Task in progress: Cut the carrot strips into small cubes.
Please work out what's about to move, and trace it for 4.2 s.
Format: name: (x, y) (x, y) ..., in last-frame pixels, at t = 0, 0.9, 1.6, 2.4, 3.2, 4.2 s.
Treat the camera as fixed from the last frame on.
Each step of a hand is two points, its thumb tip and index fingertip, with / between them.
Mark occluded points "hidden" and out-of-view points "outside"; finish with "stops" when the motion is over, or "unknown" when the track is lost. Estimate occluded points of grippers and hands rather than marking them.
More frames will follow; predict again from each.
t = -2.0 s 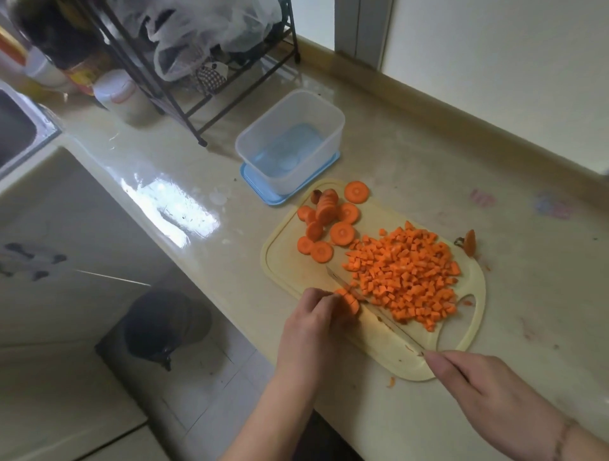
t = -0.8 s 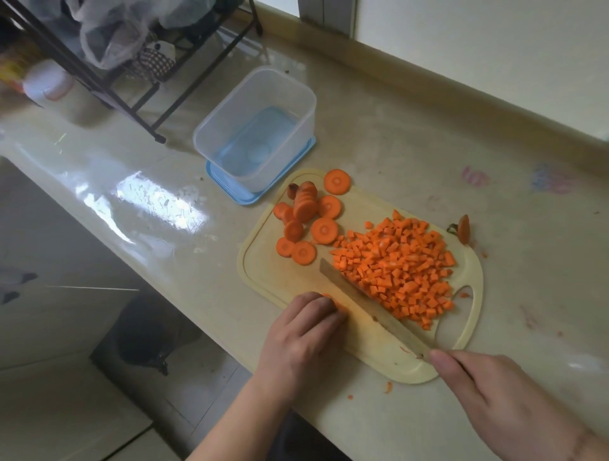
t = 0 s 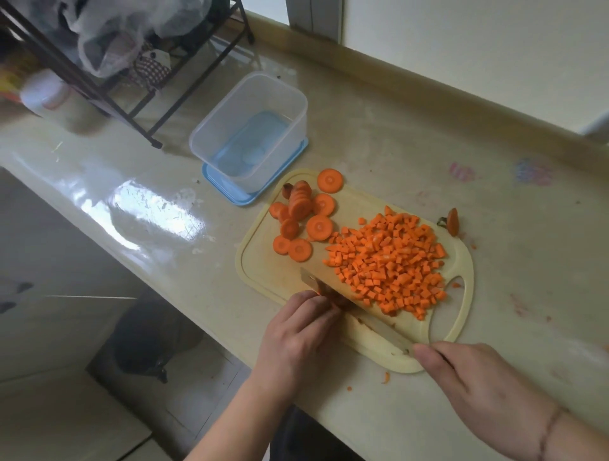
steel cleaver with black handle: (364, 317) (367, 316) (371, 339) (361, 322) (357, 335) (396, 293)
bunch of carrot strips: (333, 303) (335, 304) (333, 306) (333, 309) (337, 311) (355, 281)
left hand: (331, 319)/(333, 305) (328, 319)/(332, 304) (323, 319)/(328, 304) (323, 313)/(326, 307) (320, 317)/(323, 310) (330, 284)/(344, 284)
right hand: (429, 349)/(425, 370) (429, 357)/(452, 390) (440, 387)/(446, 403) (418, 365)/(449, 399) (419, 384)/(432, 407) (451, 372)/(448, 362)

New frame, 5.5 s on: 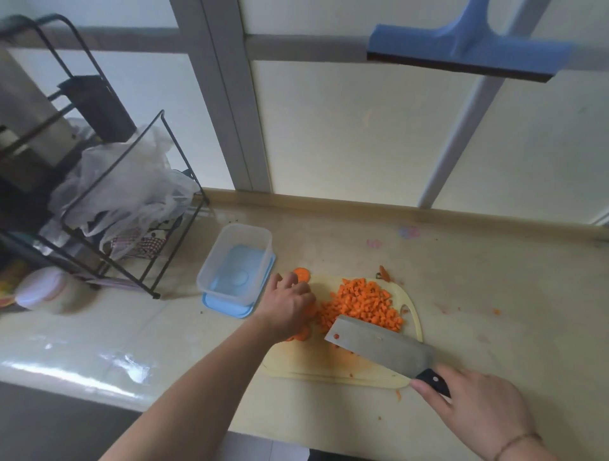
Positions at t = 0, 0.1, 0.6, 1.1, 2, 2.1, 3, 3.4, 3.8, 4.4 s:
steel cleaver with black handle: (383, 348) (384, 346) (359, 359) (362, 341) (368, 360) (358, 354) (353, 355) stops
round carrot slice: (310, 310) (311, 310) (297, 337) (328, 368) (330, 357) stops
left hand: (308, 306)/(310, 295) (304, 305)/(310, 293) (296, 344)/(293, 337) (333, 370)/(320, 355) (337, 368)/(330, 357) (336, 364)/(331, 357) (333, 366)/(329, 363) (334, 365)/(331, 364) (326, 372)/(327, 366) (328, 369)/(328, 365)
right hand: (439, 401)/(424, 366) (436, 397)/(432, 373) (400, 371)/(431, 394) (398, 344)/(428, 358) (424, 359)/(402, 376) (409, 356)/(404, 377) (397, 355)/(413, 381) (390, 358)/(403, 382) (397, 358)/(418, 381) (394, 354)/(411, 377)

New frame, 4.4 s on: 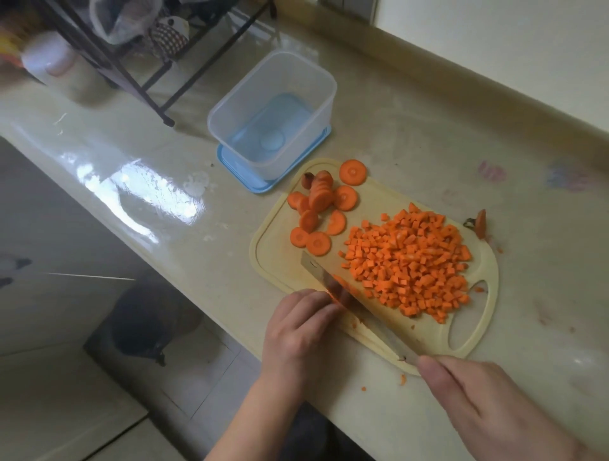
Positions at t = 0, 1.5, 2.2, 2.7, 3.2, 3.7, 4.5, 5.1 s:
steel cleaver with black handle: (363, 312) (433, 302) (382, 308) (387, 305) (382, 309) (393, 325) (378, 324) (374, 292)
left hand: (329, 305)/(333, 300) (337, 310)/(351, 273) (344, 305)/(330, 283) (360, 311)/(331, 274) (340, 307)/(349, 295) (335, 313)/(347, 296) (331, 312)/(339, 296) (334, 314)/(338, 300)
right hand: (437, 365)/(437, 384) (530, 394)/(489, 392) (460, 362)/(448, 382) (457, 366)/(450, 387) (456, 364)/(446, 384) (487, 385)/(452, 388) (464, 384)/(444, 394) (430, 341)/(449, 379)

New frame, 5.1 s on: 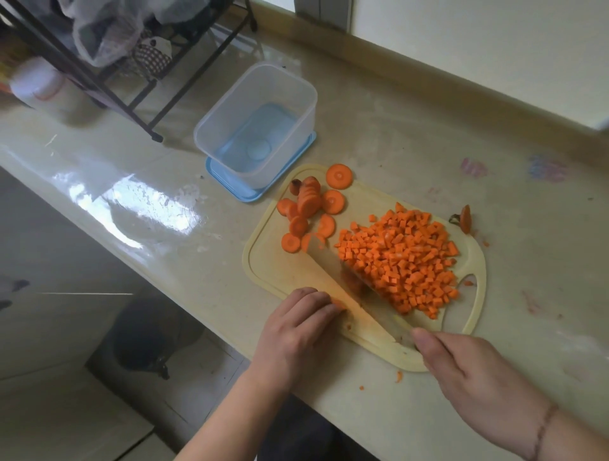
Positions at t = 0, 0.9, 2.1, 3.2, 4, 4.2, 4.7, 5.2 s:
steel cleaver with black handle: (364, 293) (353, 317) (429, 292) (411, 307) (374, 317) (381, 305) (386, 291) (377, 303)
round carrot slice: (338, 303) (333, 303) (365, 300) hidden hidden hidden hidden hidden
round carrot slice: (340, 177) (340, 177) (340, 177) (343, 176) (299, 266) (300, 270) (324, 293) (341, 297)
left hand: (329, 316)/(332, 302) (325, 315)/(331, 306) (405, 276)/(386, 259) (344, 175)/(338, 164) (298, 260)/(299, 254) (302, 264)/(299, 261) (332, 300)/(324, 280) (343, 315)/(344, 300)
right hand: (418, 337)/(442, 373) (416, 356)/(426, 381) (468, 339)/(495, 352) (472, 350)/(491, 361) (422, 345)/(434, 384) (443, 337)/(465, 376) (457, 329)/(447, 353) (452, 359)/(449, 378)

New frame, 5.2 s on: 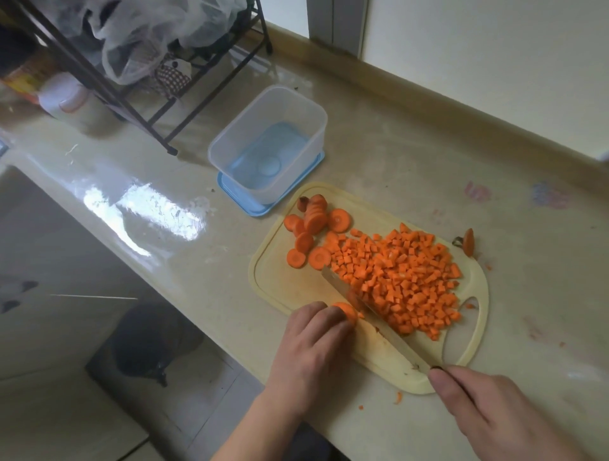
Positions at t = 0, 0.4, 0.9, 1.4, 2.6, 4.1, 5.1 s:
steel cleaver with black handle: (379, 323) (378, 331) (375, 338) (369, 329) (365, 348) (460, 276) (364, 313)
left hand: (344, 332)/(346, 317) (348, 329)/(348, 315) (345, 330)/(343, 320) (340, 330)/(339, 320) (328, 336)/(332, 321) (326, 329)/(347, 299) (340, 321)/(329, 304)
right hand: (451, 385)/(449, 403) (455, 390)/(438, 396) (460, 403)/(436, 405) (437, 383)/(442, 409) (452, 419)/(419, 402) (530, 353)/(513, 387) (425, 365)/(437, 399)

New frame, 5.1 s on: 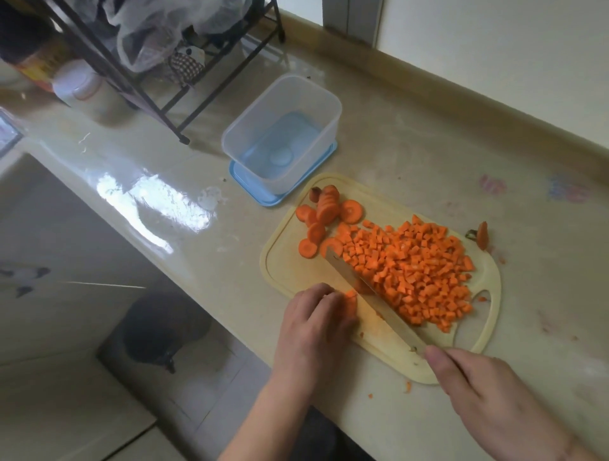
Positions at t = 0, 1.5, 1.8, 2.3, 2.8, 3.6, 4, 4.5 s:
steel cleaver with black handle: (377, 302) (364, 293) (374, 317) (373, 308) (371, 303) (369, 300) (370, 308) (368, 323)
left hand: (351, 311)/(340, 294) (339, 315)/(349, 302) (338, 315)/(344, 304) (341, 318)/(346, 305) (336, 315)/(341, 305) (333, 318)/(338, 305) (340, 306)/(344, 300) (334, 320)/(340, 308)
right hand: (440, 353)/(448, 388) (421, 337)/(435, 374) (437, 367)/(441, 395) (434, 357)/(447, 397) (426, 355)/(446, 393) (424, 347)/(444, 387) (430, 359)/(447, 396) (436, 376)/(438, 396)

